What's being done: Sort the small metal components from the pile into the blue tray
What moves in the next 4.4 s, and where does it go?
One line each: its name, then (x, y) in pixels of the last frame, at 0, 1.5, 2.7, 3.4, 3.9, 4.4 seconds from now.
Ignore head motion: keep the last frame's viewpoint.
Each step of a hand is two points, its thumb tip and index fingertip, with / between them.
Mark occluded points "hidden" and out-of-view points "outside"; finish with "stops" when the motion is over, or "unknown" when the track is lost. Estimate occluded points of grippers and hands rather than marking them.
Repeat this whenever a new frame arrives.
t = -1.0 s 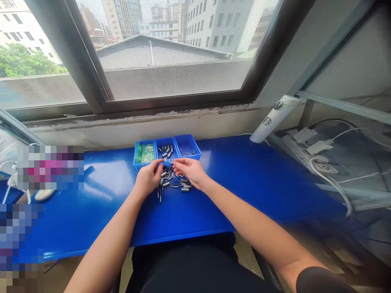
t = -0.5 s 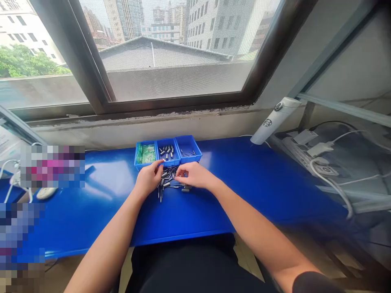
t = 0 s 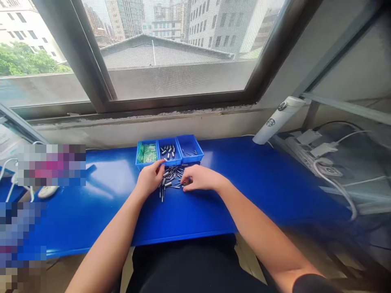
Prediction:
bunch of silver metal cylinders and pins: (185, 184) (176, 180) (179, 177) stops
left hand: (163, 167)/(165, 161) (165, 168)/(168, 167) stops
right hand: (184, 190)/(183, 187) (173, 182)/(173, 183) (175, 165)/(175, 165) (173, 168)/(173, 166) stops

